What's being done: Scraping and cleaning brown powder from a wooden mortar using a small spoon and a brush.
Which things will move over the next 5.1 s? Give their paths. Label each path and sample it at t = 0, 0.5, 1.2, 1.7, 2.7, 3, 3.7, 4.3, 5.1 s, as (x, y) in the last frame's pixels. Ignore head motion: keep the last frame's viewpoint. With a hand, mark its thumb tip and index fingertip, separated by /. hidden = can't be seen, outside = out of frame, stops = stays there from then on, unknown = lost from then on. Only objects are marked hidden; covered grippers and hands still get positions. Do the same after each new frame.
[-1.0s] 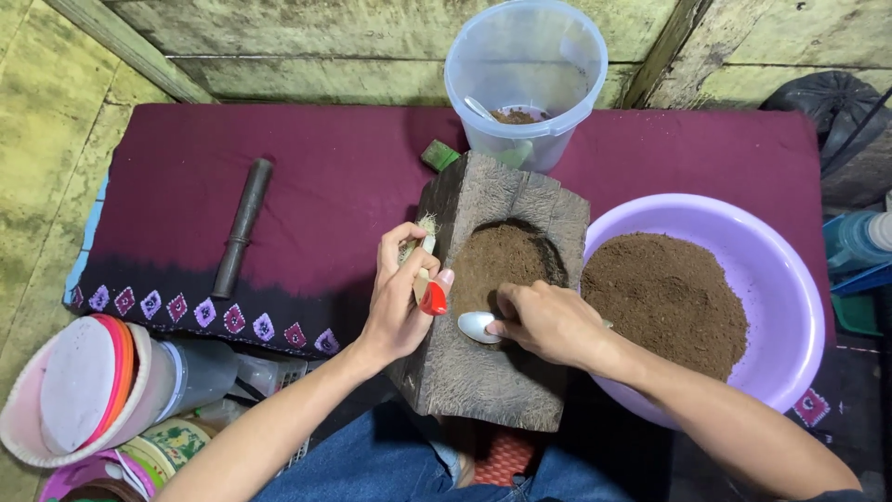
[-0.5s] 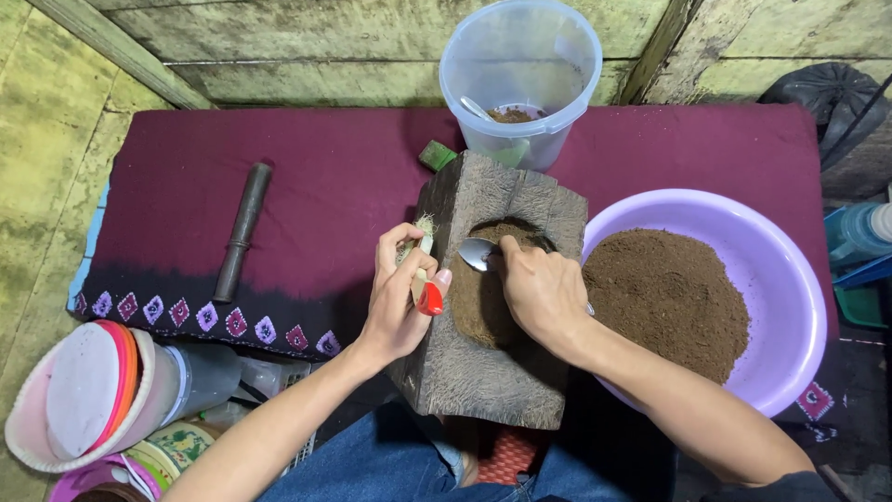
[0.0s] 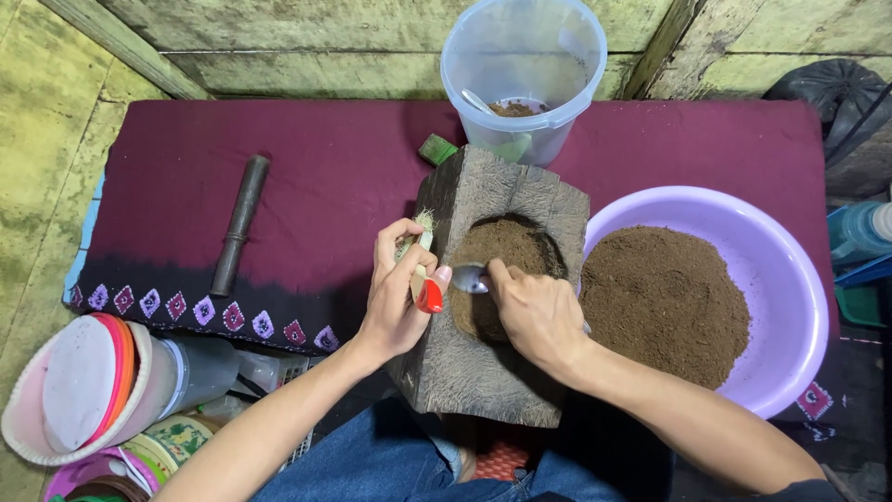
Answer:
small metal spoon: (474, 279) (475, 265) (473, 268) (475, 257) (479, 310) (488, 269) (480, 321) (480, 280) (480, 273)
right hand: (499, 285)/(502, 286) (499, 277)/(502, 277) (501, 270)/(500, 278) (493, 266)/(501, 271) (515, 315)/(500, 304) (506, 277)/(516, 264) (494, 320)/(510, 312) (497, 280)/(511, 275) (492, 279)/(510, 275)

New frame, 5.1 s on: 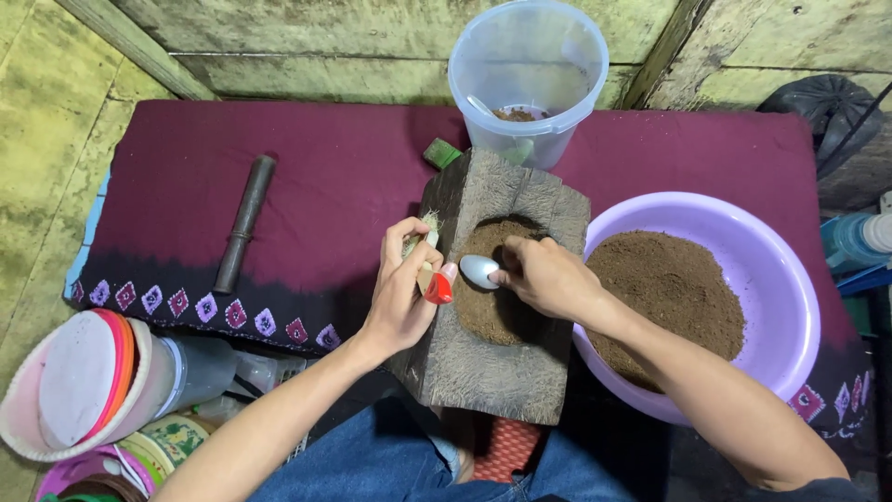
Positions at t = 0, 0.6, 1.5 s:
small metal spoon: (482, 272) (491, 259) (480, 293)
right hand: (495, 278)/(512, 275) (508, 269)/(521, 262) (504, 291)/(488, 285)

